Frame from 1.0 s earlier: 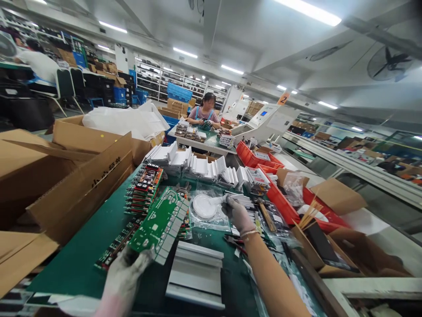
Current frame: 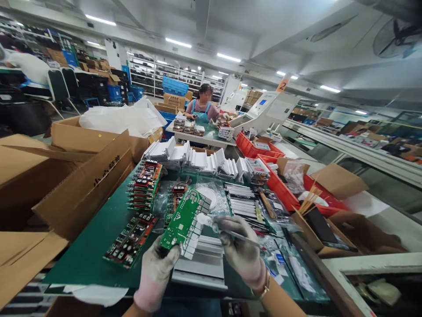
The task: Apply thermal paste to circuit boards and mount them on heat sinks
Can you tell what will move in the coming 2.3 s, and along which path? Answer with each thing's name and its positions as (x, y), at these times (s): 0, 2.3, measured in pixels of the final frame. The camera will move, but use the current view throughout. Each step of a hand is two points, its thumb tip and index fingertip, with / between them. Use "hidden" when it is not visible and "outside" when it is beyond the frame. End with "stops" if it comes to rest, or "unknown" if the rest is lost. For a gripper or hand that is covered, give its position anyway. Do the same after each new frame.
green circuit board: (186, 222) (211, 280)
left hand: (180, 243)/(176, 237) (148, 267)/(156, 244)
right hand: (222, 232)/(217, 226) (240, 280)/(228, 254)

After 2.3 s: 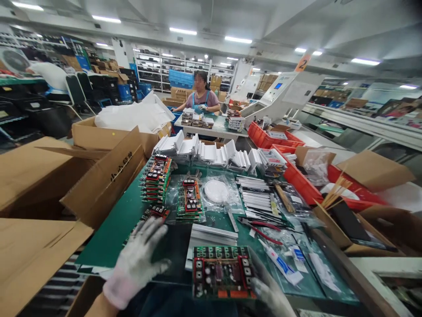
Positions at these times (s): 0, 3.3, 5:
aluminum heat sink: (210, 242) (236, 258) (208, 249)
green circuit board: (223, 271) (191, 257) (208, 255)
left hand: (162, 255)/(168, 234) (175, 273)/(165, 255) (180, 256)/(177, 254)
right hand: (254, 273)/(240, 247) (259, 291)/(255, 275) (256, 204)/(259, 200)

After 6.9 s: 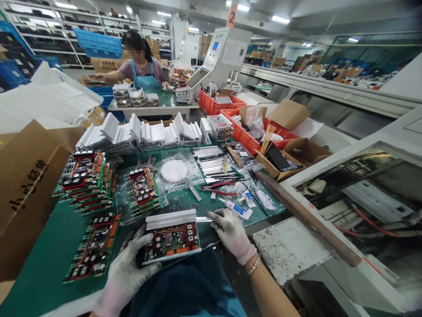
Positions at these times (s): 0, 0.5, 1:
right hand: (214, 221)/(204, 216) (202, 221)/(194, 223) (230, 224)/(229, 211)

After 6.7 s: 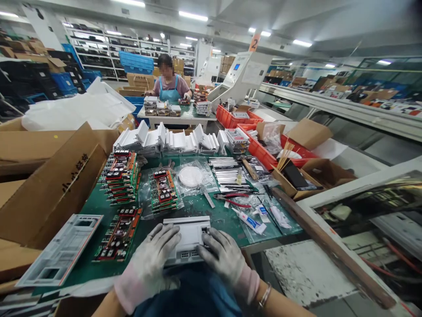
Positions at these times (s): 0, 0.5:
left hand: (173, 271)/(181, 237) (172, 262)/(184, 240)
right hand: (207, 253)/(197, 248) (205, 264)/(202, 246)

